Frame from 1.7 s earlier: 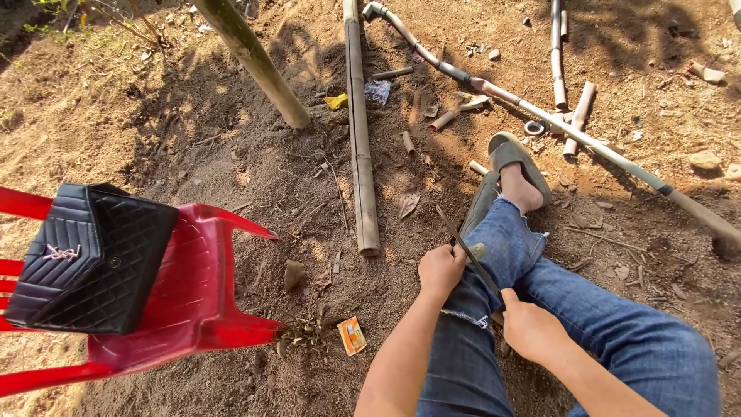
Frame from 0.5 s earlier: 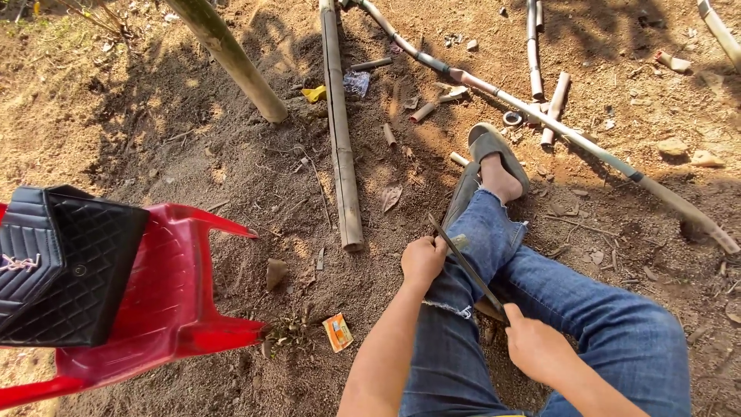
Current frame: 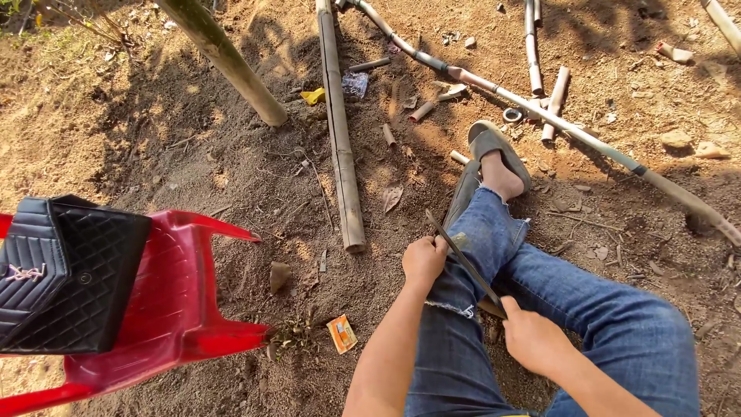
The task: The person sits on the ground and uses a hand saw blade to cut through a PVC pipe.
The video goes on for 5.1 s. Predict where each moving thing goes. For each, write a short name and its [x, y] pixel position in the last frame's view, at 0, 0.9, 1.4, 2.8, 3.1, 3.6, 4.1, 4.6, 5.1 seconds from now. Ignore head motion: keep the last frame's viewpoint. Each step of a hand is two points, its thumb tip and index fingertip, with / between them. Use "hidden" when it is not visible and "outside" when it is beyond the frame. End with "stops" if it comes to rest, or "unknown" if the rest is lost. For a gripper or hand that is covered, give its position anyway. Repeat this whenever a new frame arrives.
right hand: [507, 325]/[510, 312] [495, 307]/[498, 294] [497, 306]/[500, 289] [508, 319]/[510, 305] [505, 323]/[507, 309] [509, 322]/[512, 309] [505, 319]/[509, 309] [502, 315]/[505, 302] [503, 314]/[503, 297]

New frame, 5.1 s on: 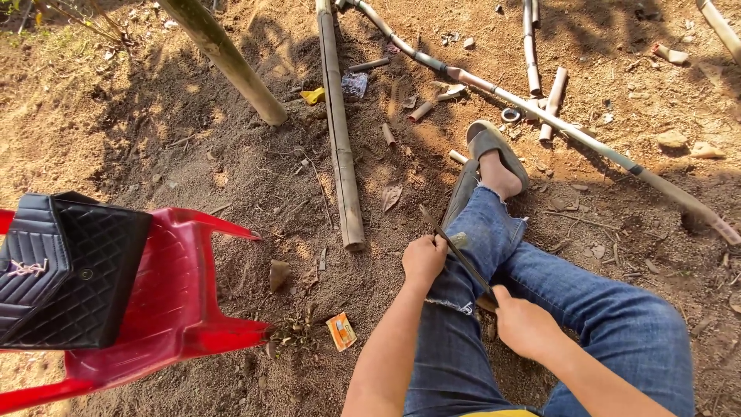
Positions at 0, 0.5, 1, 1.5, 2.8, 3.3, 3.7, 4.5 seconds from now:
dark hand saw blade: [459, 255] [462, 260] [453, 254] [454, 252] [468, 265] [469, 269] [466, 266] [458, 256]
right hand: [500, 312]/[501, 296] [502, 316]/[504, 302] [490, 308]/[492, 290] [489, 300]/[492, 284] [512, 324]/[515, 313] [513, 329]/[517, 316] [510, 327]/[514, 315] [499, 308]/[503, 293]

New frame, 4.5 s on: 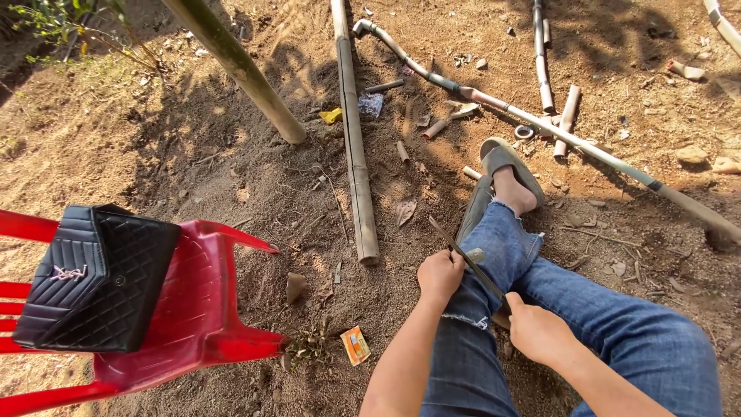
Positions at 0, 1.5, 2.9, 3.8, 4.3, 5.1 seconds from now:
dark hand saw blade: [471, 264] [468, 267] [479, 279] [478, 274] [481, 276] [470, 259]
right hand: [512, 318]/[516, 303] [510, 322]/[511, 304] [522, 342]/[521, 321] [517, 335]/[519, 319] [524, 340]/[525, 320] [511, 312]/[511, 294]

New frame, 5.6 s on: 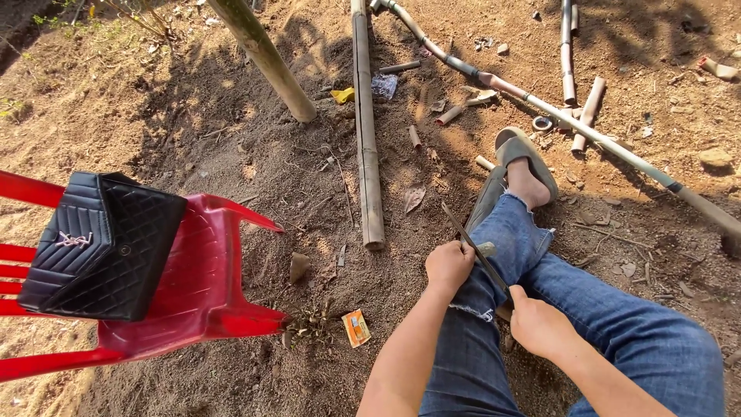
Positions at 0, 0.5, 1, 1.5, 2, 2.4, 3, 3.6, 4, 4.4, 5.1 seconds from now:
dark hand saw blade: [479, 255] [481, 255] [483, 257] [485, 258] [484, 257] [492, 270] [491, 264] [485, 256] [488, 264] [492, 273] [478, 259]
right hand: [518, 312]/[518, 292] [519, 315]/[520, 294] [520, 317]/[523, 297] [523, 319]/[525, 297] [521, 317]/[523, 296] [530, 334]/[532, 319] [530, 328]/[532, 307] [523, 317]/[526, 297] [527, 325]/[529, 306] [532, 339]/[535, 320] [515, 317]/[517, 298]

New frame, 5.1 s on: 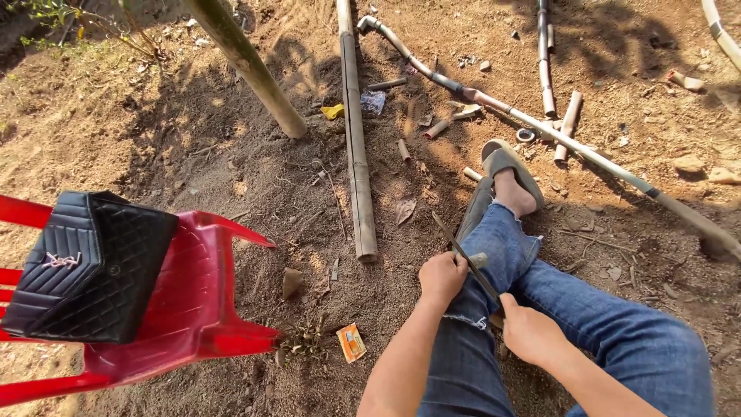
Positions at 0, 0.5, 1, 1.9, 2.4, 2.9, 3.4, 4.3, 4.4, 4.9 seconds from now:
dark hand saw blade: [470, 264] [469, 265] [472, 267] [475, 278] [479, 283] [479, 284] [481, 286] [474, 271] [480, 281] [480, 278]
right hand: [508, 320]/[509, 301] [509, 319]/[509, 299] [512, 323]/[513, 304] [519, 338]/[521, 322] [521, 344]/[524, 328] [521, 347]/[523, 329] [524, 350]/[525, 328] [514, 333]/[515, 315] [523, 346]/[524, 329] [524, 340]/[524, 322]

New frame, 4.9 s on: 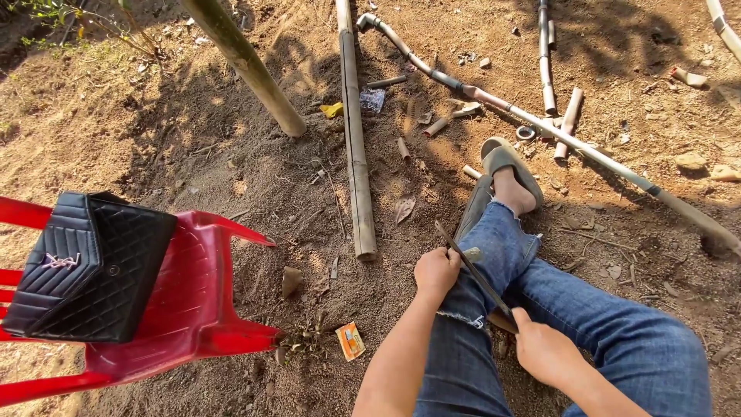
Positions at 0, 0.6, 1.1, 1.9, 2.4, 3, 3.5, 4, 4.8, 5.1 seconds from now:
dark hand saw blade: [477, 276] [479, 280] [478, 279] [468, 257] [469, 260] [469, 261] [466, 260] [466, 259] [483, 283] [467, 261]
right hand: [521, 337]/[521, 320] [520, 342]/[523, 322] [521, 343]/[523, 322] [508, 315]/[510, 296] [509, 316]/[509, 297] [507, 318]/[510, 298] [503, 316]/[505, 295] [505, 315]/[506, 296] [526, 345]/[528, 325] [505, 320]/[507, 299]

